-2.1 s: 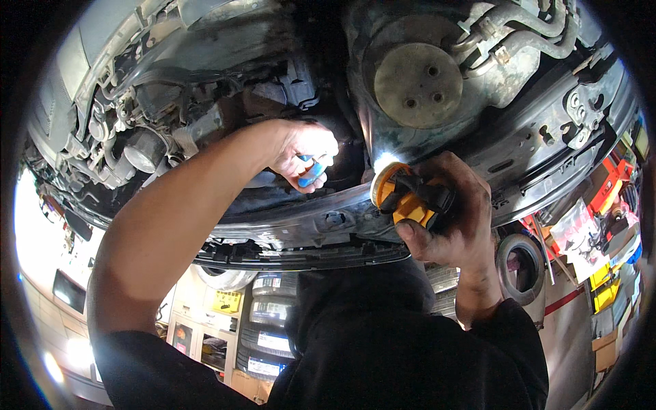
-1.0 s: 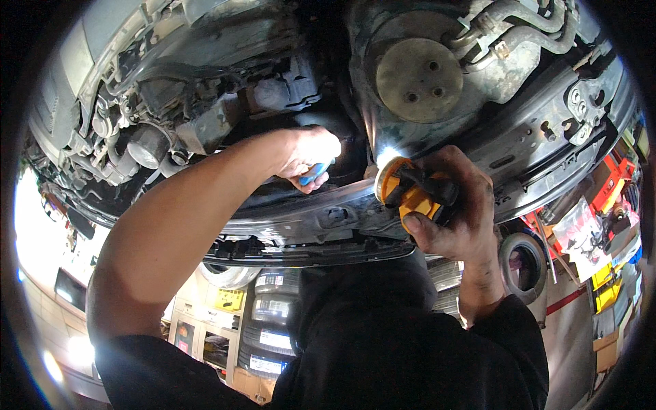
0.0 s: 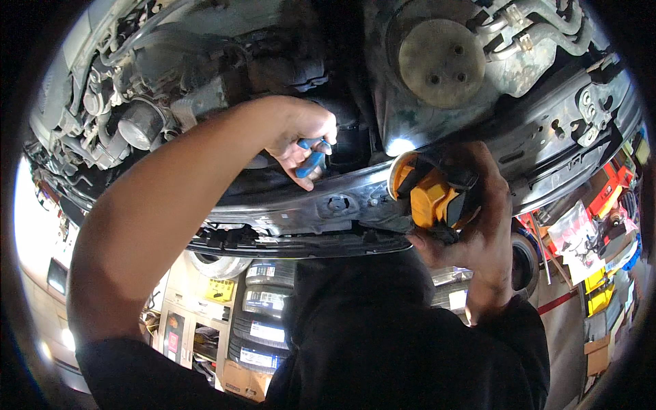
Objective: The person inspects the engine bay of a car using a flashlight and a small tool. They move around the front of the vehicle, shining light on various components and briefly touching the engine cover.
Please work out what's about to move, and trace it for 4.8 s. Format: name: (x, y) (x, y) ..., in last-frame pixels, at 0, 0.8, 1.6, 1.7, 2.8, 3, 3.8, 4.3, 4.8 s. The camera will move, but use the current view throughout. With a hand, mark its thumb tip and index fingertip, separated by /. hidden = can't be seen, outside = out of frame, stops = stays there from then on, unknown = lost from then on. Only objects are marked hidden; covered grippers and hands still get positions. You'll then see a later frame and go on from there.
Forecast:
blue-handled long-nose pliers: (316, 156) (313, 159) (333, 158) (333, 158) (339, 156) (337, 154) (296, 159) stops
yellow headlamp flashlight with black strap: (430, 193) (405, 207) (407, 209) (408, 209) (411, 206) (409, 205) (389, 225) (396, 231) (391, 231)
left hand: (334, 142)/(325, 153) (342, 135)/(328, 151) (349, 135)/(343, 147) (351, 135)/(345, 148) (348, 132)/(346, 151) (349, 131)/(344, 149) (316, 136)/(306, 149) (323, 135)/(314, 139) (315, 149)/(309, 145)
right hand: (406, 235)/(444, 160) (378, 254)/(420, 184) (383, 260)/(422, 187) (384, 260)/(422, 187) (392, 255)/(425, 182) (393, 253)/(423, 179) (359, 271)/(404, 193) (370, 286)/(416, 198) (364, 279)/(407, 207)

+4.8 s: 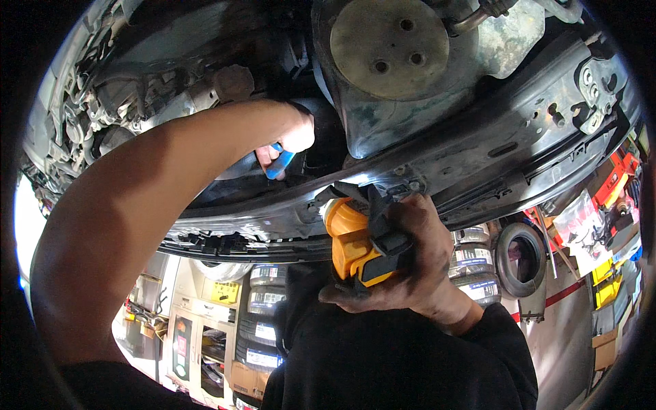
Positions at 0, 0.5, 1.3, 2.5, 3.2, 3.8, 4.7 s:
blue-handled long-nose pliers: (281, 161) (278, 168) (280, 163) (280, 168) (226, 264) (246, 246) (282, 174)
yellow headlamp flashlight with black strap: (361, 241) (364, 238) (361, 240) (362, 234) (341, 268) (318, 282) (395, 240)
left hand: (297, 151)/(291, 148) (294, 161)/(289, 152) (296, 156)/(288, 158) (296, 155)/(286, 158) (223, 293)/(217, 280) (243, 272)/(235, 249) (295, 146)/(299, 146)
right hand: (334, 292)/(378, 214) (335, 288)/(382, 208) (332, 297)/(377, 213) (328, 283)/(377, 208) (304, 318)/(381, 263) (286, 319)/(356, 257) (343, 301)/(459, 203)

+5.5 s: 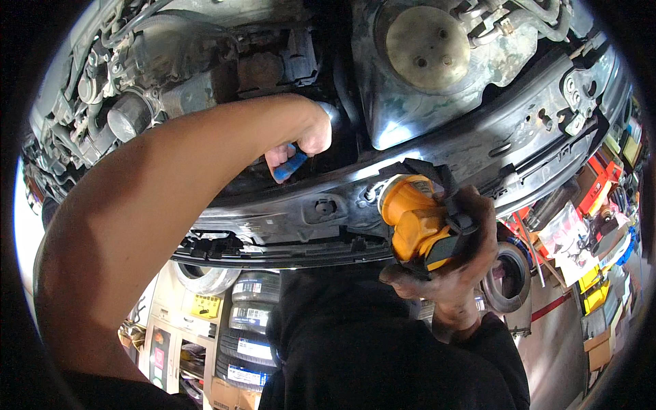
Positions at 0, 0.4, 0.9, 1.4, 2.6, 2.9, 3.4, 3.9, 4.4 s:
blue-handled long-nose pliers: (292, 164) (294, 155) (291, 161) (293, 156) (299, 156) (275, 215) (239, 329) (189, 364) (182, 372)
yellow headlamp flashlight with black strap: (418, 220) (404, 231) (396, 236) (413, 214) (402, 223) (403, 251) (283, 361) (203, 364) (192, 373)
left hand: (316, 146)/(305, 148) (310, 148)/(296, 153) (304, 160)/(301, 163) (307, 150)/(297, 153) (319, 145)/(311, 150) (306, 152)/(297, 148) (279, 343)/(258, 328) (216, 381)/(195, 361) (200, 382)/(179, 364)
right hand: (373, 288)/(459, 186) (365, 288)/(441, 199) (355, 288)/(419, 215) (370, 266)/(444, 187) (359, 273)/(430, 205) (364, 291)/(432, 230) (297, 360)/(283, 372) (236, 364)/(209, 363) (231, 381)/(202, 372)

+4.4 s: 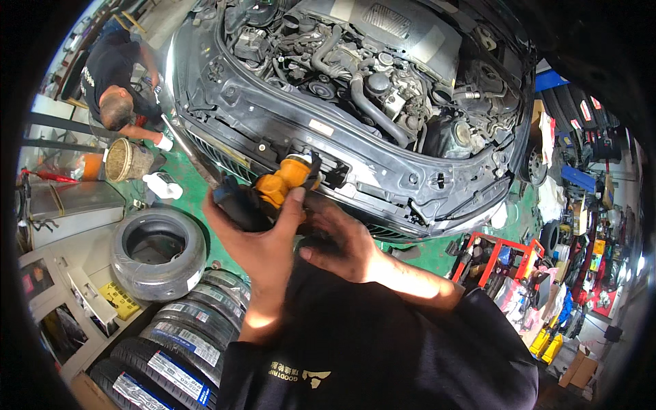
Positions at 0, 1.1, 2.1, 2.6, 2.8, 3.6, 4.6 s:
blue-handled long-nose pliers: (223, 189) (164, 155) (167, 40) (162, 39) (183, 54) (128, 157) hidden
yellow headlamp flashlight with black strap: (285, 182) (217, 145) (199, 63) (194, 80) (211, 90) (158, 156) (165, 235)
left hand: (298, 193)/(225, 183) (246, 163)/(155, 139) (204, 70)/(172, 35) (184, 76)/(178, 40) (192, 74)/(204, 55) (135, 142)/(148, 147) (148, 232)/(161, 230)
right hand: (302, 256)/(299, 195) (235, 248)/(242, 165) (221, 113)/(234, 94) (246, 108)/(250, 103) (223, 119)/(226, 105) (376, 25)/(372, 29) (428, 16)/(427, 15)

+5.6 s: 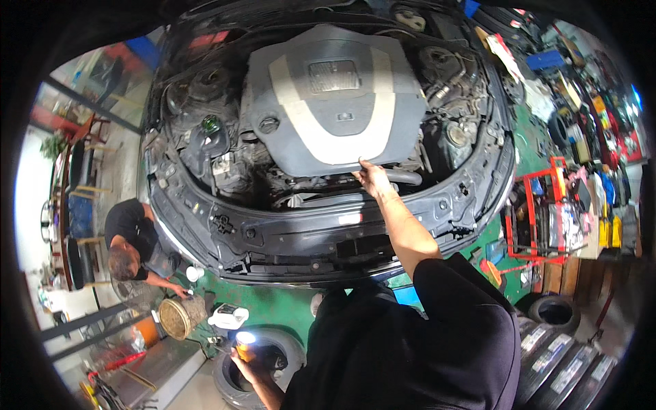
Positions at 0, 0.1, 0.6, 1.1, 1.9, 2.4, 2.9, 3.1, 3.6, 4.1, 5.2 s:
blue-handled long-nose pliers: (226, 350) (228, 351) (233, 340) (227, 343) (175, 239) (203, 184) (205, 171) (204, 164) (213, 154) (208, 154) (200, 161)
yellow headlamp flashlight with black strap: (244, 346) (245, 348) (251, 337) (259, 330) (216, 241) (240, 200) (240, 192) (237, 188) (239, 176) (241, 178) (223, 181)
gray and silver front engine cover: (338, 133) (340, 136) (335, 138) (339, 142) (317, 148) stops
left hand: (229, 348)/(240, 341) (230, 349)/(241, 341) (236, 340)/(247, 330) (244, 327)/(232, 336) (215, 241)/(181, 237) (232, 199)/(205, 186) (232, 190)/(206, 173) (229, 184)/(205, 164) (234, 173)/(215, 154) (232, 176)/(212, 155) (221, 179)/(199, 163)
right hand: (361, 159)/(362, 160) (362, 160)/(363, 161) (353, 163)/(351, 169) (330, 140)/(366, 114) (320, 111)/(329, 83) (318, 114)/(328, 85) (317, 115)/(327, 86) (317, 115)/(327, 86) (318, 115)/(327, 87) (320, 115)/(327, 87) (327, 112)/(330, 88)

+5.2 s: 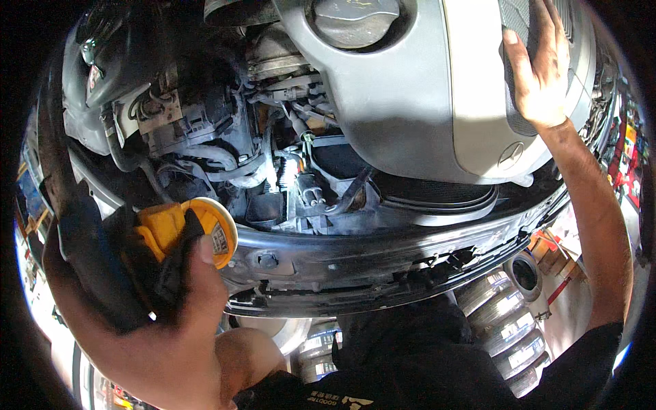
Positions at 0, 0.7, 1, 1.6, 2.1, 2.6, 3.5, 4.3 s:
blue-handled long-nose pliers: (77, 220) (83, 118) (83, 125) (112, 84) (108, 55) (87, 122) (193, 300) hidden
yellow headlamp flashlight with black strap: (182, 240) (215, 182) (201, 184) (220, 162) (231, 162) (204, 215) (258, 323) outside
left hand: (173, 244)/(80, 211) (206, 182)/(112, 122) (192, 180)/(88, 123) (209, 165)/(116, 86) (233, 162)/(144, 95) (209, 219)/(111, 147) (277, 320)/(149, 292) unknown
right hand: (510, 38)/(538, 0) (503, 40)/(537, 0) (502, 41)/(537, 1) (497, 39)/outside (499, 39)/(540, 2) (501, 38)/(538, 0) (490, 38)/outside (465, 21)/outside

